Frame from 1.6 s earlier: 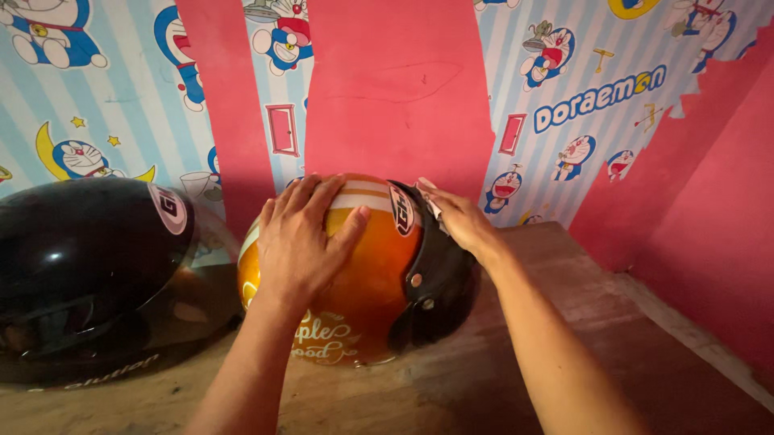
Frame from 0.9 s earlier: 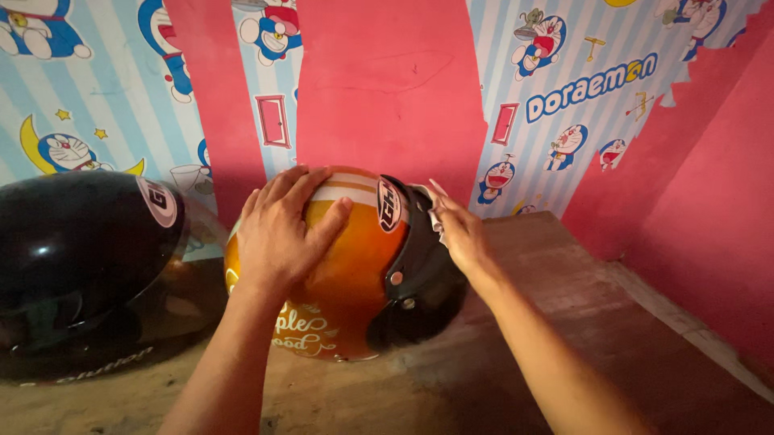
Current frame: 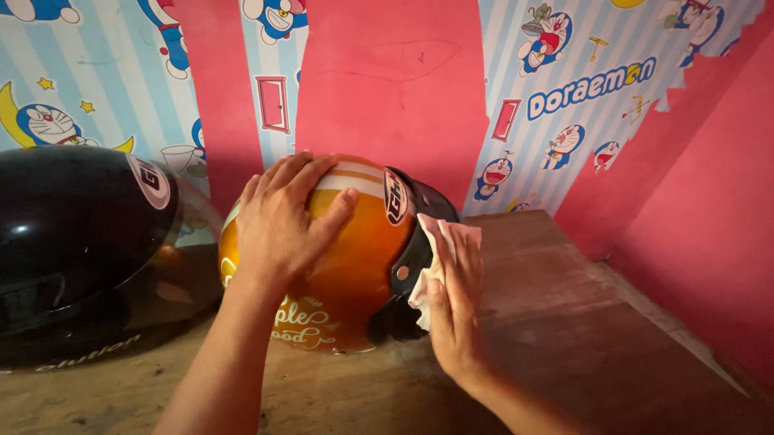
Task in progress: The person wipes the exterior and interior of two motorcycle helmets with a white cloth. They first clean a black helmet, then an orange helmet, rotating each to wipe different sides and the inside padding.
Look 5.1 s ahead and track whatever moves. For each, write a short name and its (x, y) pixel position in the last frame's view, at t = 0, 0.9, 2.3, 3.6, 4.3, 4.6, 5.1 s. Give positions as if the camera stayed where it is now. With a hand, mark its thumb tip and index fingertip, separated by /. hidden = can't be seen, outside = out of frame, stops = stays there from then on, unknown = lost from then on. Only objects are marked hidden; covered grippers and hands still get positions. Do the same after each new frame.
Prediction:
orange motorcycle helmet with dark visor: (343, 254) (349, 254) (343, 258) (348, 261) (347, 268) (347, 264) (361, 268)
white cloth: (440, 260) (474, 247) (444, 262) (367, 275) (360, 190) (371, 210) (371, 207)
left hand: (349, 195)/(328, 157) (349, 195)/(328, 161) (351, 196)/(329, 161) (350, 197)/(327, 161) (326, 180)/(325, 161) (324, 184)/(319, 157) (337, 191)/(314, 148)
right hand: (441, 256)/(443, 210) (450, 227)/(423, 220) (451, 304)/(440, 267) (362, 321)/(339, 278) (353, 200)/(356, 154) (331, 262)/(333, 201) (419, 166)/(402, 141)

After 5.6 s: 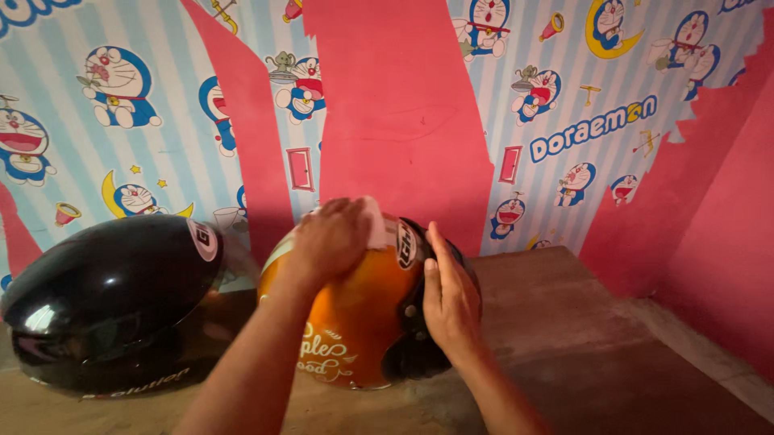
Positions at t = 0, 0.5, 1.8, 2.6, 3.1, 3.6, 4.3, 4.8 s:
orange motorcycle helmet with dark visor: (369, 296) (367, 297) (359, 298) (357, 294) (356, 295) (350, 299) (347, 302) (337, 302)
white cloth: (368, 222) (358, 219) (280, 344) (353, 350) (351, 327) (321, 297) (315, 286) (314, 268)
left hand: (368, 220)/(366, 207) (392, 235)/(381, 228) (287, 349)/(255, 326) (358, 394)/(380, 359) (387, 375)/(382, 325) (268, 279)/(263, 243) (269, 293)/(263, 257) (267, 294)/(259, 261)
right hand: (430, 260)/(435, 225) (422, 261)/(429, 225) (406, 261)/(414, 229) (402, 263)/(409, 231) (405, 263)/(409, 233) (311, 348)/(303, 297) (294, 338)/(283, 287) (314, 304)/(301, 253)

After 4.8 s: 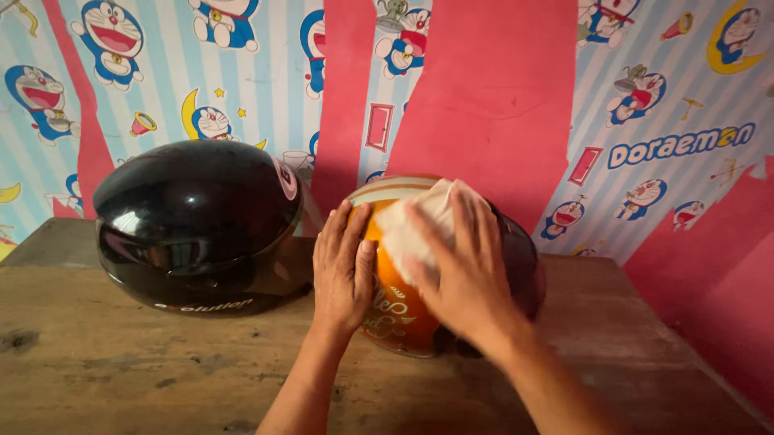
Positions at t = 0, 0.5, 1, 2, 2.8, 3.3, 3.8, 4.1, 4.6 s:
orange motorcycle helmet with dark visor: (435, 266) (434, 267) (433, 266) (428, 261) (475, 255) (467, 247) (443, 264) (442, 271) (442, 273)
white cloth: (423, 226) (424, 196) (425, 189) hidden (611, 220) (436, 309) (461, 343) (412, 392) (436, 389)
left hand: (367, 242)/(362, 207) (366, 243)/(361, 206) (365, 244)/(362, 206) (362, 242)/(360, 207) (396, 263)/(364, 225) (370, 237)/(407, 243) (369, 321)/(347, 283) (367, 333)/(346, 284) (373, 347)/(349, 291)
right hand: (413, 262)/(416, 208) (424, 216)/(419, 177) (421, 204)/(421, 175) (530, 274)/(498, 268) (614, 229)/(607, 222) (442, 337)/(447, 310) (463, 347)/(450, 332) (439, 414)/(403, 394) (453, 403)/(433, 394)

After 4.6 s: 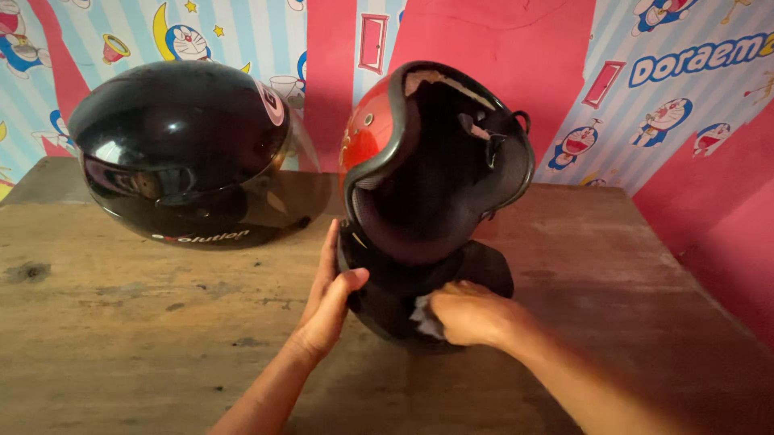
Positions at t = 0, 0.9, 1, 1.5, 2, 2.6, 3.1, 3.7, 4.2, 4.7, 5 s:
white cloth: (427, 314) (425, 308) (387, 305) (373, 297) (393, 320) (390, 277) (357, 217) (381, 67) (492, 99) (476, 219) (451, 259)
right hand: (443, 327)/(424, 320) (441, 318)/(425, 314) (391, 323)/(391, 323) (379, 312)/(363, 288) (407, 336)/(383, 326) (403, 295)/(383, 275) (377, 238)/(347, 208) (406, 77)/(370, 59) (519, 112)/(493, 97) (483, 231)/(464, 213) (473, 264)/(456, 251)

